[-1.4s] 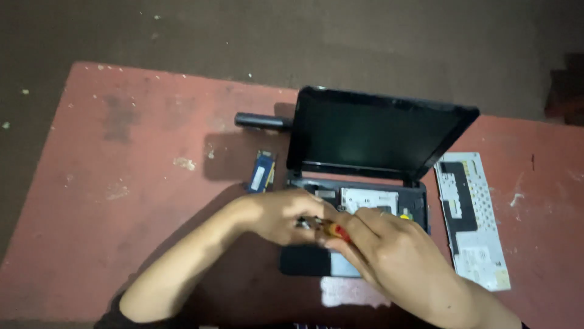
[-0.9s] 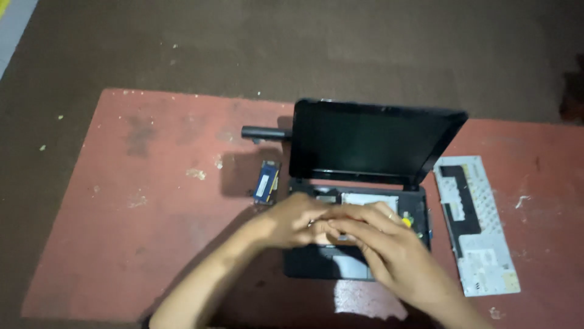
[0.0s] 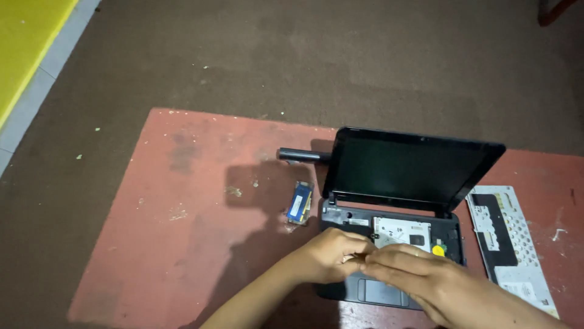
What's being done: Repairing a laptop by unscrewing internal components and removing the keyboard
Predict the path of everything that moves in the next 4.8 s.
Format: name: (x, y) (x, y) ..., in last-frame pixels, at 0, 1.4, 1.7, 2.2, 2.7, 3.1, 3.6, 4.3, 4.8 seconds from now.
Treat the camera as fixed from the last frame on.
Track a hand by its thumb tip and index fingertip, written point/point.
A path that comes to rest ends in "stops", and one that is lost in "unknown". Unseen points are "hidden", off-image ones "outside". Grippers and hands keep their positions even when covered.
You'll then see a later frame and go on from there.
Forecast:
yellow screwdriver with red cap: hidden hidden hidden (375, 245) (367, 252) (392, 236) (415, 231) (406, 225) (387, 223)
left hand: (364, 266)/(377, 261) (366, 262)/(370, 246) (359, 250)/(362, 254) (371, 253)/(369, 247) (363, 253)/(382, 239) (364, 272)/(367, 221) (370, 252)/(360, 221) (362, 248)/(362, 220) (370, 231)/(379, 211)
right hand: (399, 295)/(356, 269) (356, 252)/(367, 231) (417, 283)/(350, 251) (351, 249)/(402, 252) (368, 268)/(370, 242) (385, 236)/(405, 225) (420, 224)/(446, 234) (406, 220)/(429, 227) (388, 231)/(410, 221)

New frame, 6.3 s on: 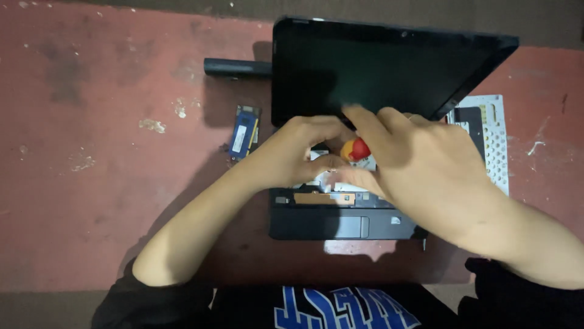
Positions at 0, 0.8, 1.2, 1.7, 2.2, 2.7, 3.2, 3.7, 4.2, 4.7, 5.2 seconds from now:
yellow screwdriver with red cap: (351, 150) (354, 157) (355, 161) (353, 154) (357, 149) (346, 158) (354, 164) (371, 161) (325, 169) (315, 167) (290, 162)
left hand: (348, 165)/(355, 151) (342, 169)/(358, 167) (356, 182)/(360, 160) (345, 172)/(353, 153) (350, 196)/(370, 123) (341, 181)/(366, 144) (342, 168)/(363, 162) (269, 161)/(276, 157) (268, 166)/(274, 152) (269, 165)/(275, 151) (295, 181)/(287, 155)
right hand: (330, 183)/(353, 109) (381, 174)/(359, 166) (331, 188)/(363, 117) (327, 145)/(386, 177) (331, 145)/(374, 143) (342, 168)/(363, 150) (337, 184)/(354, 138) (364, 156)/(400, 148) (322, 168)/(344, 165) (307, 177)/(321, 160) (256, 182)/(288, 134)

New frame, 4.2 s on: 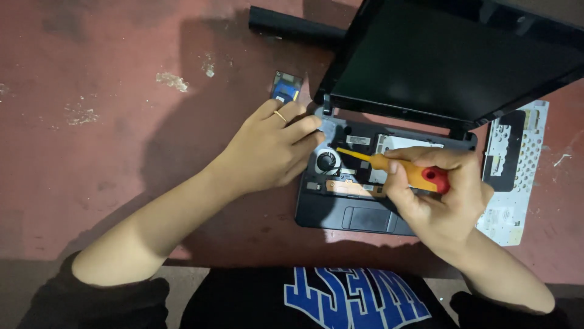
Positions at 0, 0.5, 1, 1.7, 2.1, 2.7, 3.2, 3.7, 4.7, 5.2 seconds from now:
yellow screwdriver with red cap: (392, 167) (379, 162) (358, 155) (378, 153) (371, 156) (361, 160) (364, 161) (367, 161) (372, 148) (371, 151)
left hand: (306, 148)/(317, 134) (308, 148)/(319, 134) (352, 174)/(352, 145) (367, 162)/(379, 147) (362, 175)/(369, 141) (359, 173)/(376, 150) (357, 173)/(374, 159) (361, 172)/(355, 154) (364, 182)/(365, 146) (354, 166)/(371, 155)
right hand: (389, 166)/(419, 167) (369, 172)/(387, 155) (316, 173)/(358, 122) (360, 197)/(397, 110) (352, 144)/(377, 146) (336, 159)/(381, 151) (354, 137)/(382, 190) (424, 175)/(355, 158) (339, 136)/(406, 159) (404, 176)/(352, 146)

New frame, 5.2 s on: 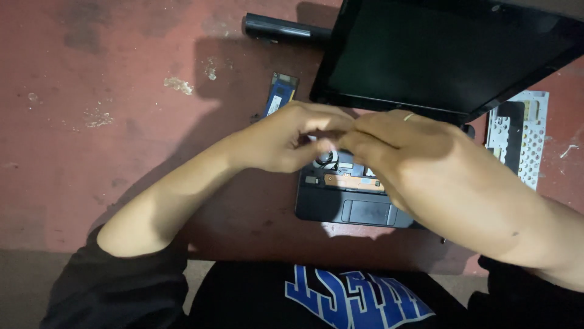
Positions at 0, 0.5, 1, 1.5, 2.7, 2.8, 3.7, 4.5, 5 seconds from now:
yellow screwdriver with red cap: (360, 136) (360, 139) (360, 182) (355, 180) (322, 172) (322, 178) (325, 183) (322, 182) (318, 185)
left hand: (341, 148)/(360, 139) (313, 152)/(324, 127) (306, 162)/(302, 152) (303, 153)/(302, 152) (326, 198)/(317, 183) (318, 194)/(312, 186) (321, 194)/(316, 184) (313, 195)/(323, 189) (311, 188)/(327, 198)
right hand: (391, 158)/(340, 130) (349, 153)/(375, 120) (356, 179)/(394, 187) (348, 181)/(387, 186) (289, 200)/(361, 166) (302, 206)/(357, 165) (371, 231)/(313, 167) (291, 211)/(367, 180) (322, 189)/(340, 179)

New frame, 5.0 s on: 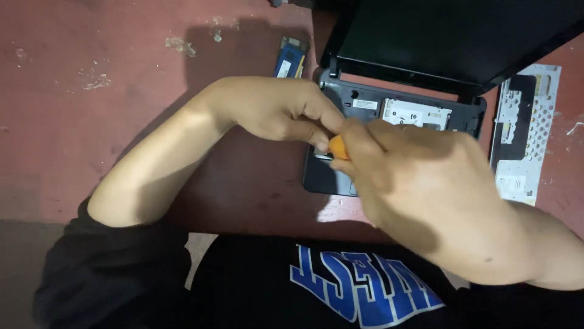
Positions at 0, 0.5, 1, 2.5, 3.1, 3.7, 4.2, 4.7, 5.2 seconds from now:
yellow screwdriver with red cap: (339, 147) (343, 135) (344, 138) hidden (326, 139) (339, 140) (348, 140) (338, 147) (341, 147)
left hand: (331, 149)/(347, 162) (328, 148)/(333, 141) (337, 143)/(337, 153) (340, 150)/(338, 152) (351, 156)/(348, 145) (342, 148)/(362, 147) (341, 148)/(358, 144) (336, 176)/(376, 136) (338, 148)/(352, 154)
right hand: (343, 149)/(362, 139) (307, 157)/(387, 136) (339, 140)/(351, 133) (370, 160)/(334, 160) (380, 163)/(336, 154) (381, 173)/(332, 139) (325, 179)/(389, 130) (330, 162)/(362, 120) (378, 168)/(339, 142)

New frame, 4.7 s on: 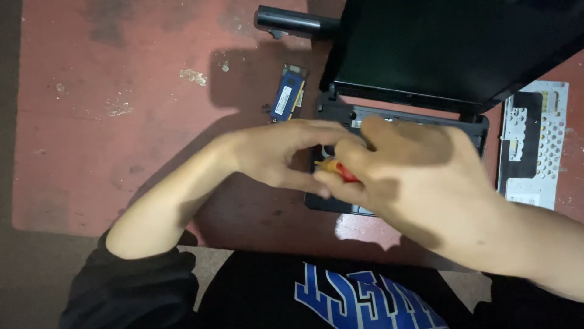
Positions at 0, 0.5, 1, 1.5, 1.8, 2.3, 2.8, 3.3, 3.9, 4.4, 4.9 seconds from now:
yellow screwdriver with red cap: (332, 167) (334, 168) (330, 158) (327, 178) (330, 164) (331, 163) (333, 163) (428, 179) (534, 197) (498, 196) (498, 196)
left hand: (327, 196)/(364, 158) (330, 169)/(343, 175) (330, 175)/(331, 162) (319, 174)/(342, 172) (329, 184)/(326, 162) (325, 175)/(340, 171) (330, 180)/(337, 162) (320, 172)/(334, 174) (315, 169)/(322, 151) (306, 171)/(314, 154) (318, 184)/(323, 165)
right hand: (321, 182)/(351, 143) (365, 189)/(328, 164) (299, 183)/(363, 159) (322, 195)/(317, 145) (295, 178)/(370, 177) (332, 174)/(324, 168) (301, 194)/(344, 153) (306, 184)/(318, 173) (527, 161)/(546, 140) (531, 169)/(544, 162) (538, 202)/(570, 189)

